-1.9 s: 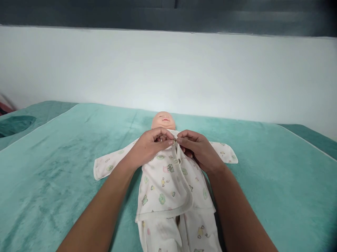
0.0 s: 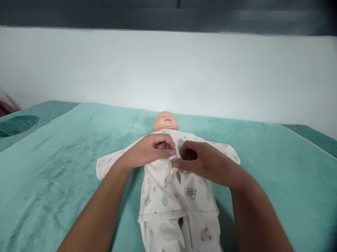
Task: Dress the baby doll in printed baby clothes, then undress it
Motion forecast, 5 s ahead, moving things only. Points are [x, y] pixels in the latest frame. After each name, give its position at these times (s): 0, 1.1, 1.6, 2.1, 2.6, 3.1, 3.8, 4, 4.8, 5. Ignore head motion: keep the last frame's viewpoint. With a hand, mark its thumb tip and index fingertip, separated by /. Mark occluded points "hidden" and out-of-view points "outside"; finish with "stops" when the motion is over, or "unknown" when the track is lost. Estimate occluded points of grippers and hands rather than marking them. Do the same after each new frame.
white printed baby shirt: [176, 172] [177, 174] [177, 176] [177, 176] [177, 176] [177, 176] [176, 175] [176, 174] [176, 169] [172, 165]
left hand: [176, 152]/[174, 154] [182, 164]/[177, 165] [181, 174]/[179, 170] [182, 168]/[176, 169] [185, 169]/[174, 170] [184, 166]/[175, 169] [180, 167]/[173, 167] [178, 163]/[173, 166] [172, 165]/[177, 168] [153, 210]/[162, 216]
right hand: [176, 161]/[190, 163] [184, 166]/[189, 169] [183, 166]/[191, 174] [183, 164]/[190, 173] [184, 163]/[189, 170] [186, 161]/[188, 169] [179, 168]/[184, 164] [180, 170]/[186, 163] [196, 158]/[200, 168] [210, 212]/[219, 225]

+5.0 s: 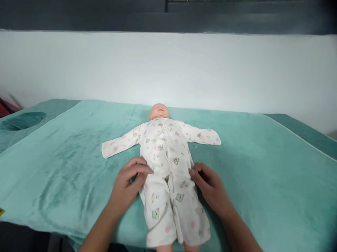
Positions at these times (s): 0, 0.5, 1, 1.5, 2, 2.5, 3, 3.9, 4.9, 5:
baby doll: [165, 150] [165, 150] [165, 150] [165, 150] [165, 150] [165, 150] [165, 150] [165, 150] [170, 144] [172, 140]
white printed baby shirt: [165, 146] [165, 146] [165, 146] [165, 146] [165, 146] [165, 146] [165, 146] [165, 144] [169, 137] [170, 133]
white printed baby pants: [173, 205] [169, 191] [172, 206] [173, 220] [176, 227] [175, 212] [179, 229] [179, 223] [171, 204] [170, 194]
left hand: [148, 170]/[154, 174] outside/[154, 227] outside/[157, 251] outside outside outside/[197, 243] outside [161, 178]/[173, 165] [159, 132]/[154, 125] [161, 127]/[155, 121]
right hand: [190, 172]/[197, 181] [184, 250]/[169, 241] outside outside outside outside/[202, 251] outside [189, 167]/[181, 167] [192, 140]/[187, 139] [194, 140]/[188, 134]

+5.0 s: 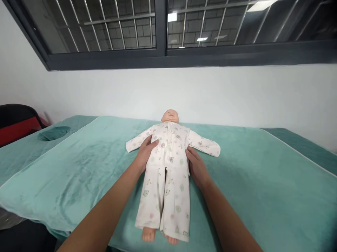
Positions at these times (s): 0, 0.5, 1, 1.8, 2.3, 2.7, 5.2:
white printed baby pants: [165, 198] [170, 188] stops
left hand: [159, 140]/[156, 134] [135, 144]/[130, 137] [131, 143]/[131, 138] [127, 137]/[127, 136] [149, 136]/[148, 131] [151, 135]/[149, 131] unknown
right hand: [186, 151]/[183, 146] [201, 147]/[200, 147] [214, 145]/[218, 144] [220, 142]/[223, 142] [203, 138]/[204, 133] [189, 134]/[189, 131] unknown

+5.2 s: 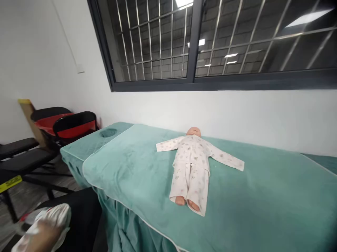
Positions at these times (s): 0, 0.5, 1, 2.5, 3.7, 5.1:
white baby garment with teal print: hidden hidden [163, 164] [301, 227] stops

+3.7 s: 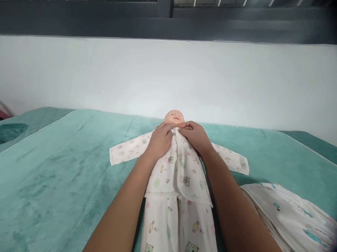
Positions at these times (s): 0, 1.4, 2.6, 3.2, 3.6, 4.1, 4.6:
left hand: [169, 132]/[181, 126] [170, 132]/[181, 127] [170, 131]/[181, 126] [172, 136]/[183, 137] [174, 141]/[183, 139] [170, 143]/[184, 139] [170, 141]/[183, 139]
right hand: [181, 131]/[181, 129] [180, 129]/[179, 128] [181, 127]/[183, 132] [193, 134]/[194, 139] [195, 142]/[196, 149] [181, 145]/[187, 152] [186, 146]/[192, 152]

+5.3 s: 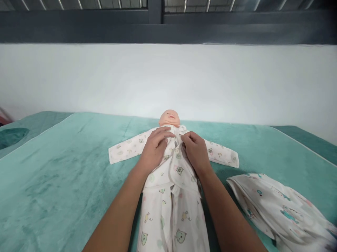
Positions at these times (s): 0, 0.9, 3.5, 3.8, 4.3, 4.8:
white printed baby shirt: [172, 158] [169, 158] [167, 150] [163, 152] [141, 158] [141, 159]
left hand: [165, 140]/[176, 139] [160, 143]/[165, 146] [119, 138]/[125, 136] [147, 142]/[150, 134] [134, 140]/[139, 134] [132, 139]/[134, 135]
right hand: [184, 138]/[187, 144] [173, 157]/[182, 162] [223, 152]/[225, 151] [155, 136]/[153, 130] [146, 140]/[144, 138] [137, 143]/[138, 143]

